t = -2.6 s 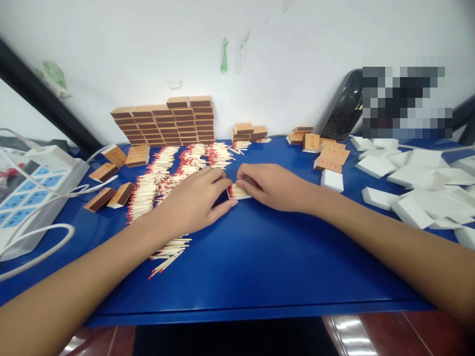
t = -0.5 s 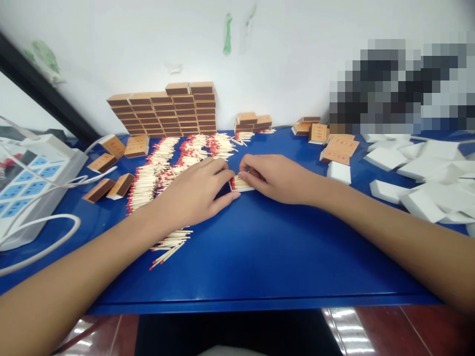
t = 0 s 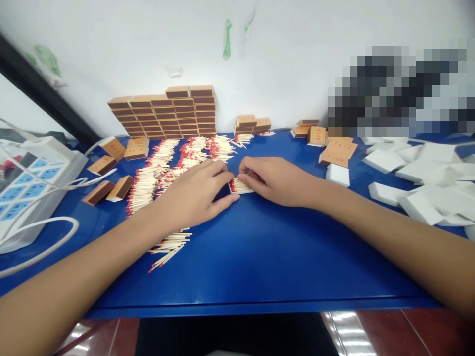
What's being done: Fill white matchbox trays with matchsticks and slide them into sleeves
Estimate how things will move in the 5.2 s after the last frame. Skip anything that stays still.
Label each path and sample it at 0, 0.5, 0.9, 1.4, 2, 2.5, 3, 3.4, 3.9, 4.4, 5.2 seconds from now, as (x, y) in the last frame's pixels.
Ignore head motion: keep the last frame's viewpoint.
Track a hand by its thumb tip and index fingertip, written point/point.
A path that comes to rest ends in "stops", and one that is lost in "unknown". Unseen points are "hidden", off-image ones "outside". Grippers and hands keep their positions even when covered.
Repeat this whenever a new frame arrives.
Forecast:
white tray filled with matches: (241, 185) (242, 185) (242, 185) (242, 186) (240, 185) (240, 185) (240, 184) (239, 177) (237, 176) (236, 170) (235, 159)
orange matchbox sleeve: (336, 154) (336, 154) (336, 154) (336, 154) (336, 154) (310, 166) (286, 176) (268, 184) (265, 198) (258, 167) (258, 156)
left hand: (236, 195)/(233, 183) (237, 195)/(233, 184) (237, 195)/(233, 184) (238, 194)/(233, 185) (237, 194)/(233, 184) (236, 194)/(233, 184) (234, 192)/(231, 182) (234, 186)/(230, 176) (233, 185)/(229, 175) (233, 177)/(228, 169) (233, 166)/(227, 154)
right hand: (242, 177)/(247, 182) (242, 177)/(246, 182) (243, 175)/(247, 180) (244, 181)/(248, 185) (251, 172)/(256, 175) unknown

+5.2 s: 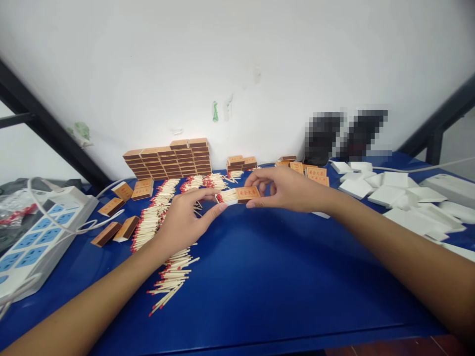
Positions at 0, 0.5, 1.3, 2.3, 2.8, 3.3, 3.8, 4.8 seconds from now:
orange matchbox sleeve: (248, 194) (241, 198) (234, 206) (148, 146) (165, 145) stops
empty white matchbox tray: (321, 215) (321, 215) (321, 215) (321, 215) (321, 215) (321, 215) (321, 215) (267, 192)
left hand: (226, 203)/(222, 193) (233, 213)/(226, 199) (235, 224)/(229, 209) (158, 148)/(154, 145) (153, 168)/(143, 173) (154, 181)/(145, 186) (190, 192)/(184, 195) (210, 207)/(204, 205)
right hand: (246, 207)/(247, 193) (241, 214)/(238, 196) (234, 221)/(227, 205) (251, 188)/(252, 189) (256, 182)/(258, 186) (271, 173)/(272, 177) (297, 162)/(308, 167) (263, 202)/(265, 193)

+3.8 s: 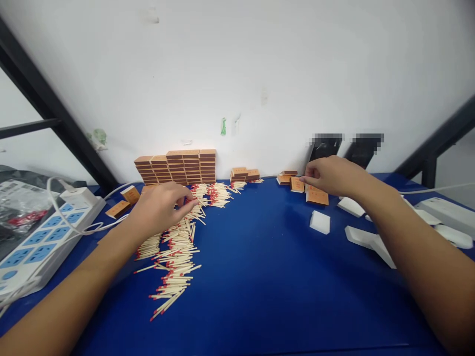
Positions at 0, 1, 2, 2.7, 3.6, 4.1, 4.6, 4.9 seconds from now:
empty white matchbox tray: (320, 222) (270, 206) (230, 234) (230, 237) (237, 236) stops
small bunch of matchsticks: (258, 181) (258, 181) (255, 183) (246, 212) (253, 213) (248, 213) stops
red-tipped matchstick: hidden hidden hidden hidden hidden (256, 216) (241, 230) hidden
left hand: (197, 201)/(190, 203) (215, 216)/(209, 214) (228, 243)/(231, 226) (233, 245)/(239, 227) (236, 249)/(232, 236) stops
right hand: (299, 178)/(309, 183) (266, 215)/(268, 206) (256, 183)/(261, 184) (253, 212)/(259, 211) (263, 214)/(267, 218) (261, 215)/(264, 218) (247, 227)/(253, 233) (252, 214)/(253, 220)

